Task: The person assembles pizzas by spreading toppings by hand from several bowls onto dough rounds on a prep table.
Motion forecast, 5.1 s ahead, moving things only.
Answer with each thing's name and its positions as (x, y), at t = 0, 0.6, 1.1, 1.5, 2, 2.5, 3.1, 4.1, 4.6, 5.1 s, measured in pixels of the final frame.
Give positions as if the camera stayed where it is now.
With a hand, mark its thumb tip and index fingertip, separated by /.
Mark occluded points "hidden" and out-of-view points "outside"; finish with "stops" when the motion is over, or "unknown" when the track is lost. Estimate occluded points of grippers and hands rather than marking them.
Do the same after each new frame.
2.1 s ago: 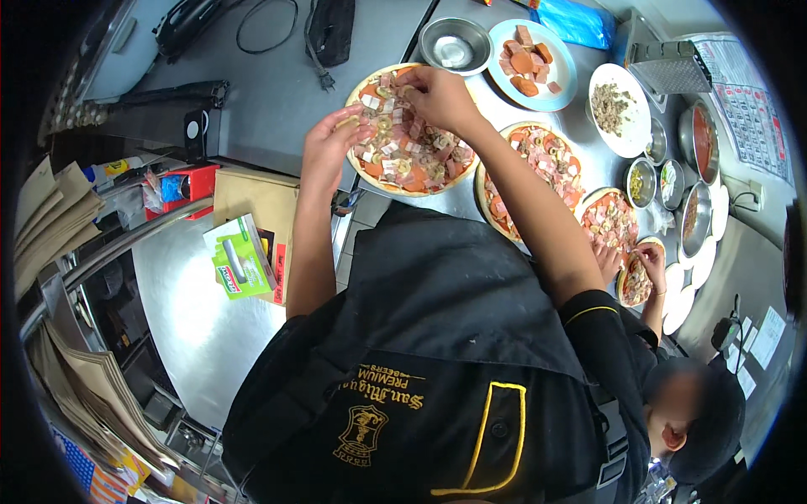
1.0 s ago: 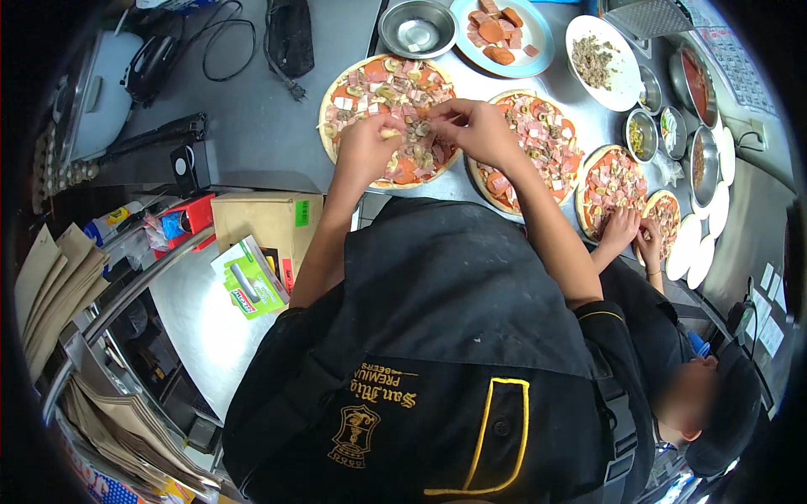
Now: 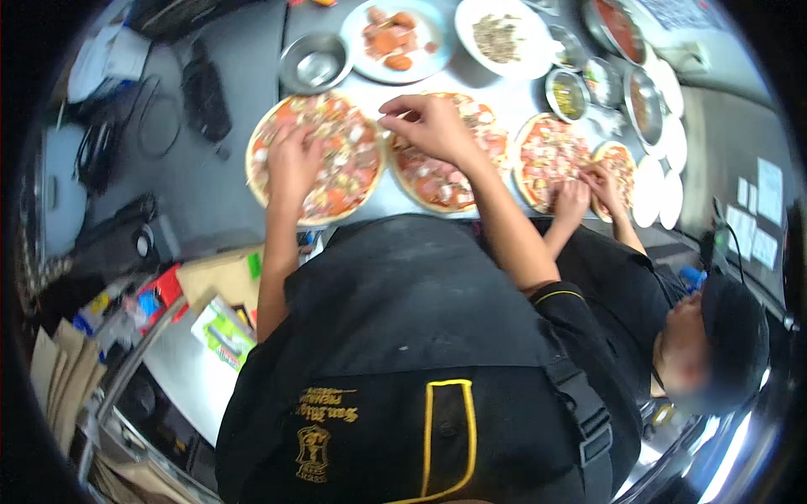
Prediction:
handful of white cheese cubes: hidden hidden (543, 40) (541, 32) (532, 26) (546, 33) (582, 31) (465, 117) (477, 107) (442, 113)
left hand: (317, 139)/(313, 132) (281, 127)/(292, 116) (283, 202)/(283, 183) (279, 221)/(278, 203) (282, 200)/(281, 184) (274, 202)/(280, 186) (286, 195)/(288, 183) (432, 125)/(440, 121) (432, 107)/(426, 98) (418, 105)/(411, 96)
right hand: (387, 120)/(388, 113) (603, 64)/(599, 63) (550, 32)/(555, 33) (530, 33)/(538, 30) (518, 30)/(524, 24) (519, 23)/(527, 29) (579, 17)/(567, 23) (463, 116)/(461, 110) (478, 109)/(477, 103) (441, 124)/(440, 115)

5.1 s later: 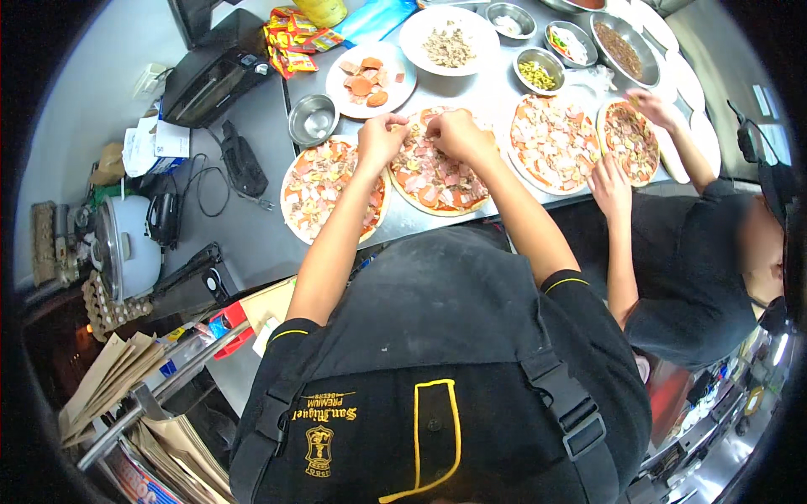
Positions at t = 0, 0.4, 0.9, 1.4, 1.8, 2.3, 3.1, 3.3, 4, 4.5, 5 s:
handful of white cheese cubes: (432, 130) (421, 114) (421, 182) (477, 187) (483, 175) hidden hidden hidden hidden hidden hidden
pinch of white cheese cubes: hidden hidden hidden hidden hidden (514, 27) (506, 20) (527, 4) (471, 146) (474, 146) (593, 151)
left hand: (408, 129)/(402, 124) (404, 142)/(399, 139) (388, 158)/(390, 151) (443, 191)/(444, 185) (405, 190)/(402, 179) (368, 208)/(364, 194) (361, 232)/(352, 225) (352, 234)/(343, 228) (329, 235)/(323, 228) (331, 228)/(326, 221) (324, 229)/(319, 223)
right hand: (434, 140)/(432, 132) (423, 119)/(421, 113) (420, 186)/(425, 180) (480, 187)/(478, 181) (485, 175)/(487, 170) (532, 29)/(529, 24) (488, 19)/(501, 28) outside/(524, 10) (478, 145)/(477, 147) (482, 150)/(477, 146) (598, 152)/(599, 147)

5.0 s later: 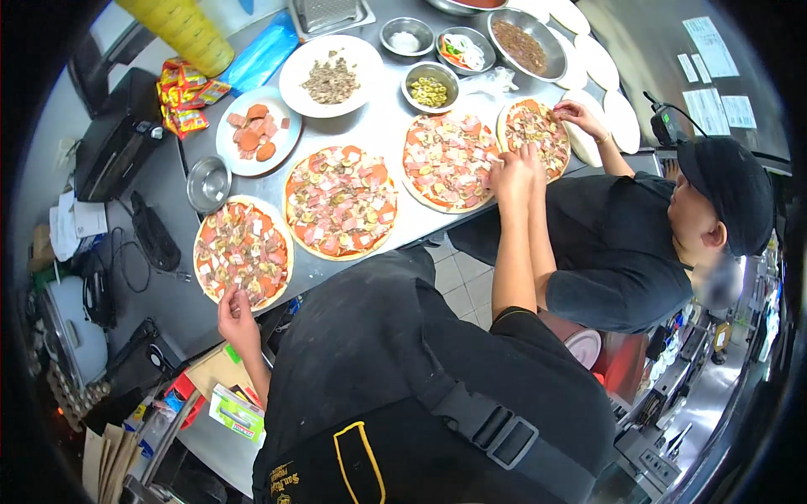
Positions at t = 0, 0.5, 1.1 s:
pinch of white cheese cubes: (496, 160) (490, 155) (549, 130)
right hand: (501, 160)/(502, 154) (493, 158)/(492, 155) (546, 126)/(551, 127)

